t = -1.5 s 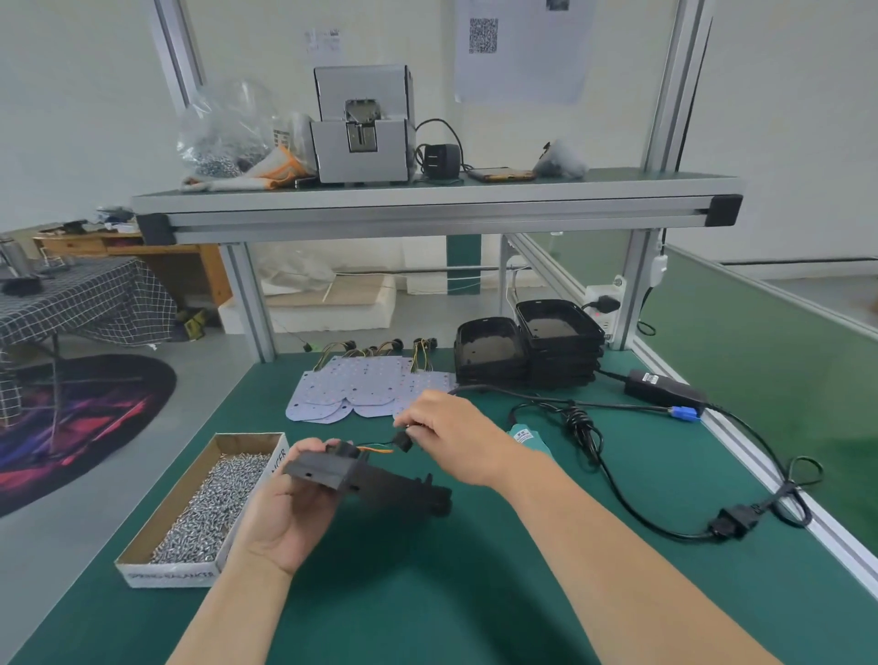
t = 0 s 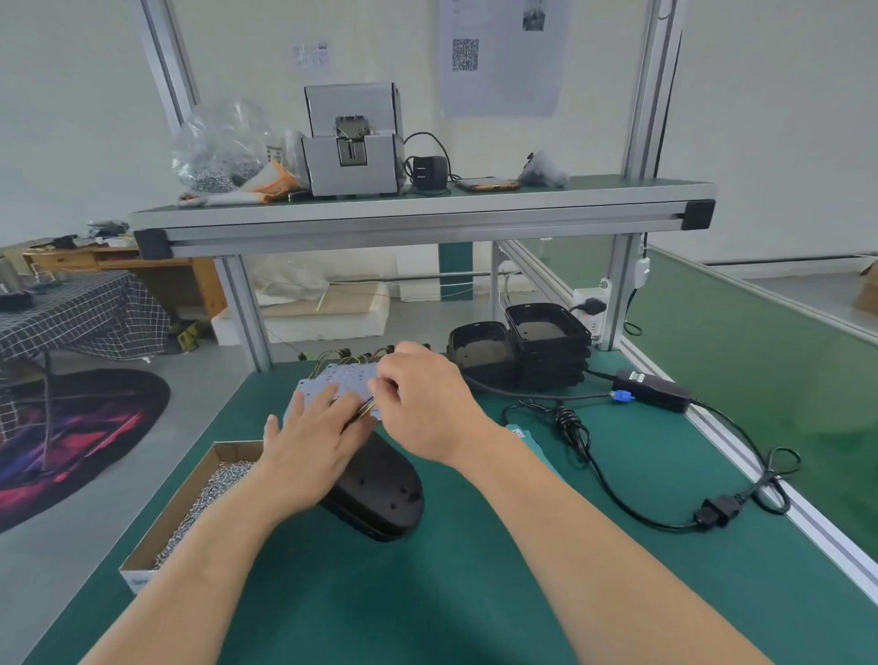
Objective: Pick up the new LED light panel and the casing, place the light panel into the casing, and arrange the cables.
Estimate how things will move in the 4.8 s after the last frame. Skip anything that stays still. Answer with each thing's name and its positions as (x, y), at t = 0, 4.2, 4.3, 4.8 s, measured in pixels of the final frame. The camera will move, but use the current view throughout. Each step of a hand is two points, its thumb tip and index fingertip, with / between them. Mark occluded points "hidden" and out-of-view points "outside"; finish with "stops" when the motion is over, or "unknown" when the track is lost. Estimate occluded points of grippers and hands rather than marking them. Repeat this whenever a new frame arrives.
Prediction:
black plastic casing: (373, 487) (355, 454) (354, 457) (378, 460)
right hand: (382, 376)/(404, 401) (420, 396)/(403, 387) (427, 404)/(405, 394) (427, 410)/(400, 408)

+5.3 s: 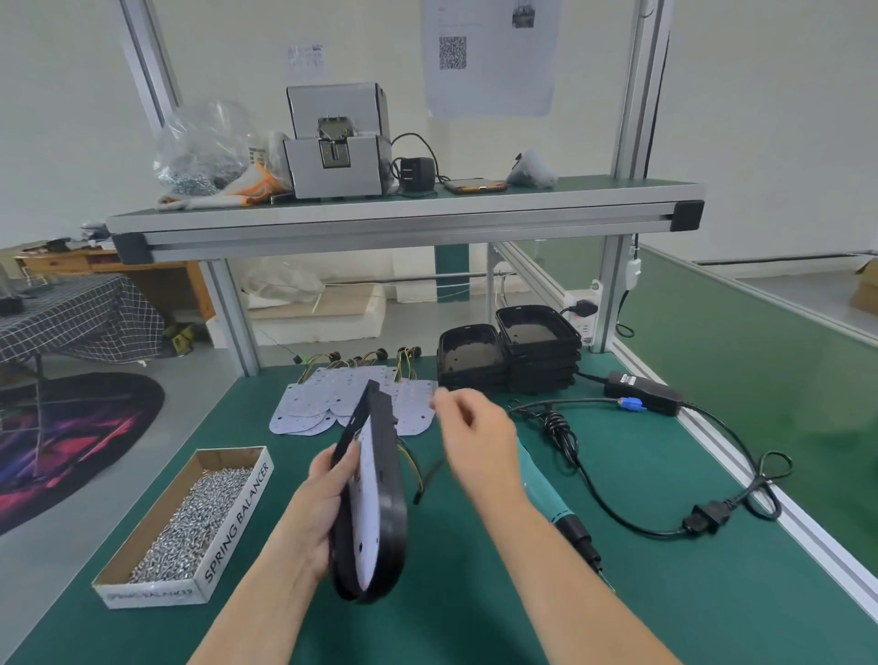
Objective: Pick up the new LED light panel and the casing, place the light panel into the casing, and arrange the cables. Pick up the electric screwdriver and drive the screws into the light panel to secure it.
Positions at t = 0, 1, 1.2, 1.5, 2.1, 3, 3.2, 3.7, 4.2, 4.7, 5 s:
black plastic casing: (379, 491) (412, 510) (408, 511) (420, 517) (423, 515) (418, 518) stops
white LED light panel: (364, 500) (412, 513) (408, 515) (419, 520) (422, 518) (418, 521) (414, 524) (425, 536) stops
teal electric screwdriver: (550, 502) (550, 502) (550, 502) (550, 502) (550, 502) (550, 502) (550, 502) (550, 502) (532, 499) (525, 450) (516, 432)
left hand: (362, 446)/(367, 453) (396, 439)/(386, 423) (388, 445)/(377, 446) (381, 447)/(372, 452) (216, 513)/(224, 507) (238, 448)/(247, 440) (342, 435)/(348, 433) (450, 468)/(454, 465) (438, 471)/(442, 466) stops
right hand: (433, 392)/(430, 415) (415, 454)/(421, 444) (426, 488)/(434, 457) (444, 506)/(439, 478) (442, 504)/(435, 482) (440, 503)/(436, 479) (445, 510)/(431, 481) (438, 501)/(441, 500) (510, 483)/(534, 479) (507, 412)/(497, 416) (496, 400)/(495, 400)

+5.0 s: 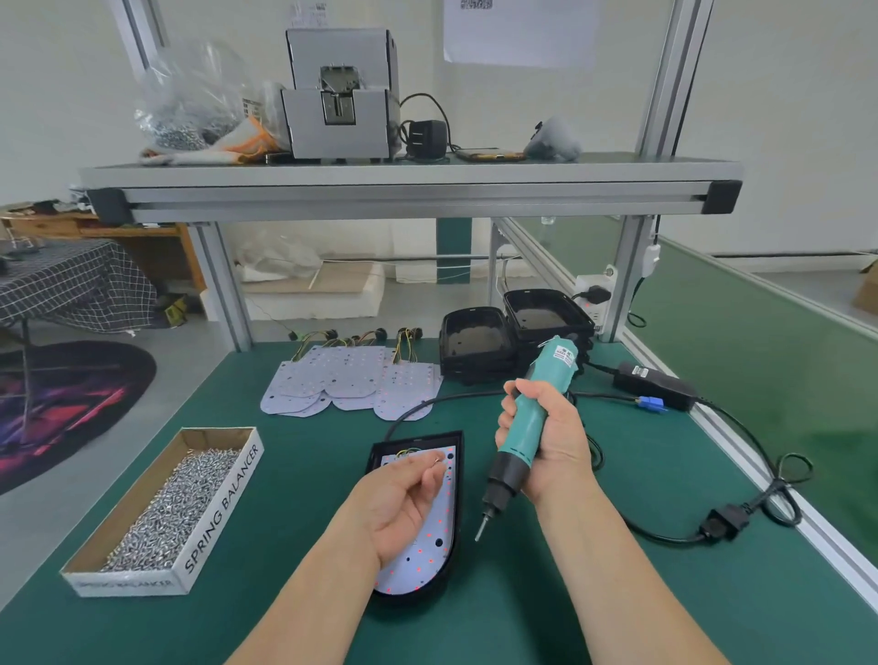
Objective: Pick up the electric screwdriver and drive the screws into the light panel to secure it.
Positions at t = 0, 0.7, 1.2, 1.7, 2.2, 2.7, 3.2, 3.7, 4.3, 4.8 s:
teal electric screwdriver: (528, 425) (557, 382) (556, 379) (557, 372) (561, 374) (571, 374) (578, 359) (561, 363) (536, 377) (535, 380)
left hand: (437, 461)/(445, 462) (443, 470)/(448, 462) (444, 468)/(450, 462) (448, 470)/(451, 462) (450, 470)/(450, 461) (459, 468)/(461, 459) (452, 463)/(460, 465) (429, 467)/(384, 498) (423, 487)/(402, 503) (422, 482)/(401, 501)
right hand: (506, 389)/(505, 389) (536, 347)/(548, 360) (531, 345)/(544, 358) (532, 340)/(542, 351) (536, 342)/(545, 351) (544, 342)/(555, 354) (552, 326)/(563, 339) (528, 339)/(538, 352) (505, 359)/(517, 374) (502, 368)/(515, 386)

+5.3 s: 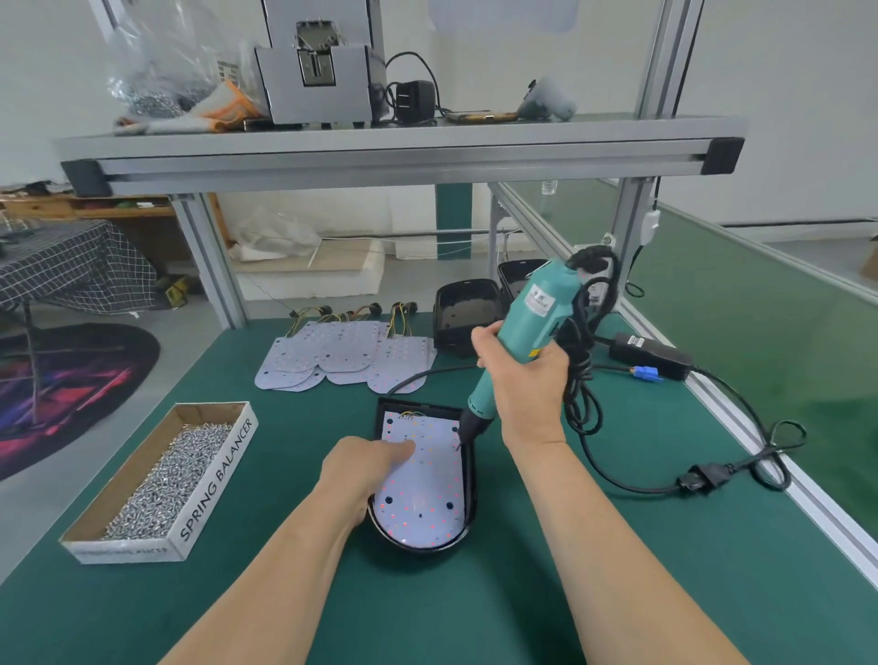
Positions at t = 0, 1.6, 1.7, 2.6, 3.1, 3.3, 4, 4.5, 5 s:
teal electric screwdriver: (517, 347) hidden (606, 396) (604, 401) (605, 391) (585, 395) (510, 409) (502, 404) (560, 389)
left hand: (412, 443)/(392, 458) (413, 478)/(428, 460) (415, 479)/(429, 461) (425, 481)/(434, 470) (413, 459)/(420, 457) (368, 424)/(363, 459) (415, 484)/(396, 490) (421, 487)/(402, 490) (376, 445)/(365, 475)

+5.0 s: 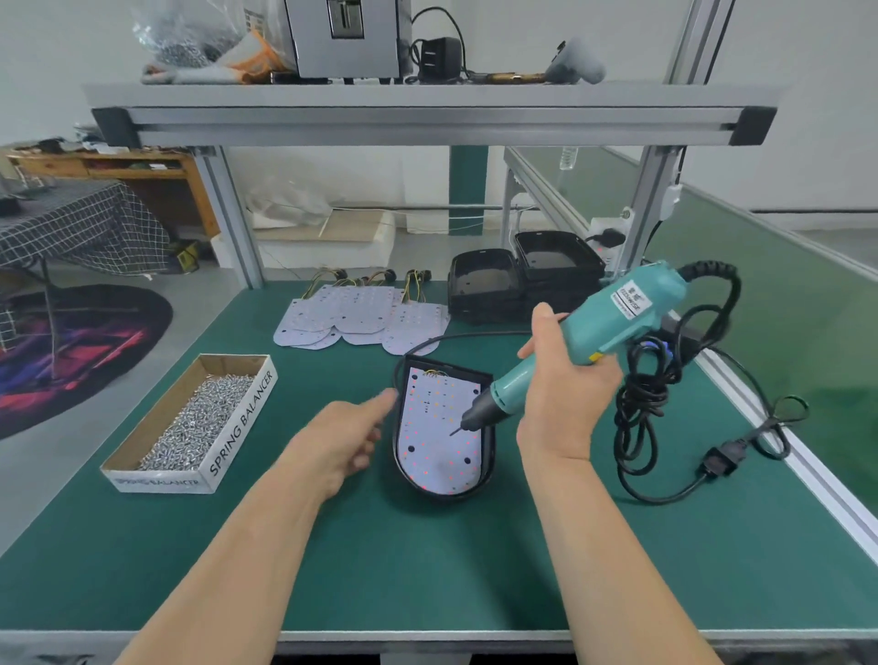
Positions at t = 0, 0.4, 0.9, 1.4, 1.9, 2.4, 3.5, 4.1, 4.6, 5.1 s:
teal electric screwdriver: (576, 346) (597, 314) (609, 298) (607, 293) (605, 300) (598, 319) (486, 277) (478, 280) (459, 275) (497, 289)
left hand: (392, 398)/(381, 426) (397, 392)/(408, 392) (424, 392)/(439, 384) (425, 404)/(438, 392) (429, 407)/(439, 398) (436, 395)/(441, 381) (437, 413)/(430, 429) (438, 417)/(435, 425) stops
right hand: (542, 305)/(549, 327) (571, 281)/(578, 305) (584, 268)/(596, 288) (577, 270)/(577, 291) (573, 277)/(575, 296) (582, 290)/(593, 311) (464, 264)/(473, 288) (456, 267)/(466, 294) (434, 265)/(450, 291) (475, 274)/(480, 299)

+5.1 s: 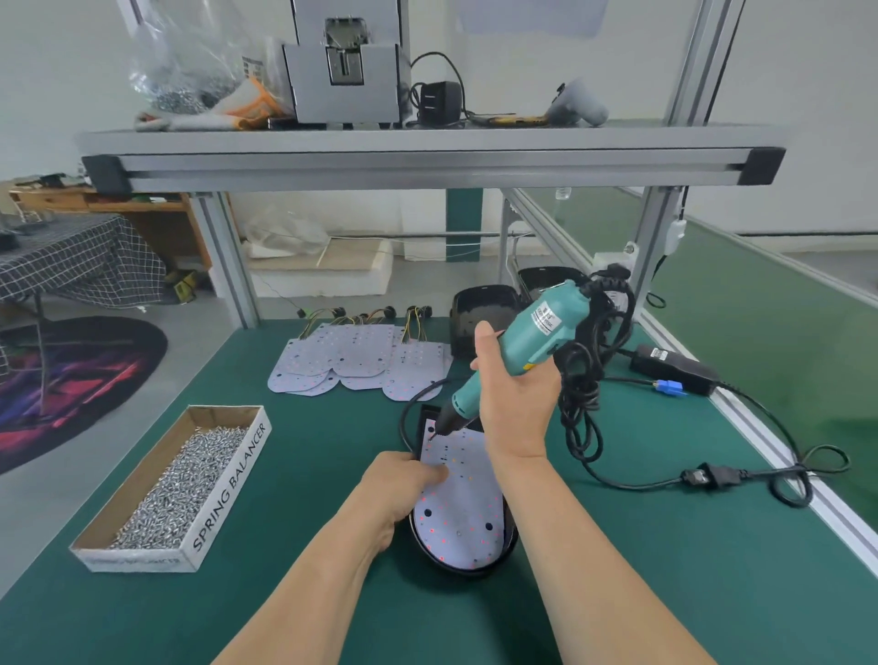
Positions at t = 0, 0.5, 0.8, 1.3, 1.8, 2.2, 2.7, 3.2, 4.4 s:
teal electric screwdriver: (512, 354) (614, 379) (629, 453) (633, 482) (649, 481) stops
black cable with blue connector: (460, 378) (460, 378) (460, 378) (460, 378) (460, 378) (460, 378) (524, 369) (505, 361) (437, 375)
left hand: (442, 477)/(443, 480) (446, 479)/(438, 483) (459, 462)/(439, 485) (232, 418)/(237, 396) (264, 432)/(275, 410) (444, 450)/(430, 471) (445, 480)/(449, 480) (444, 482)/(445, 478) (375, 443)/(419, 477)
right hand: (482, 325)/(487, 349) (592, 336)/(601, 361) (614, 403)/(626, 429) (630, 453)/(686, 426) (626, 432)/(653, 406) (623, 397)/(624, 370) (620, 399)/(606, 373) (600, 386)/(584, 375) (499, 462)/(500, 456)

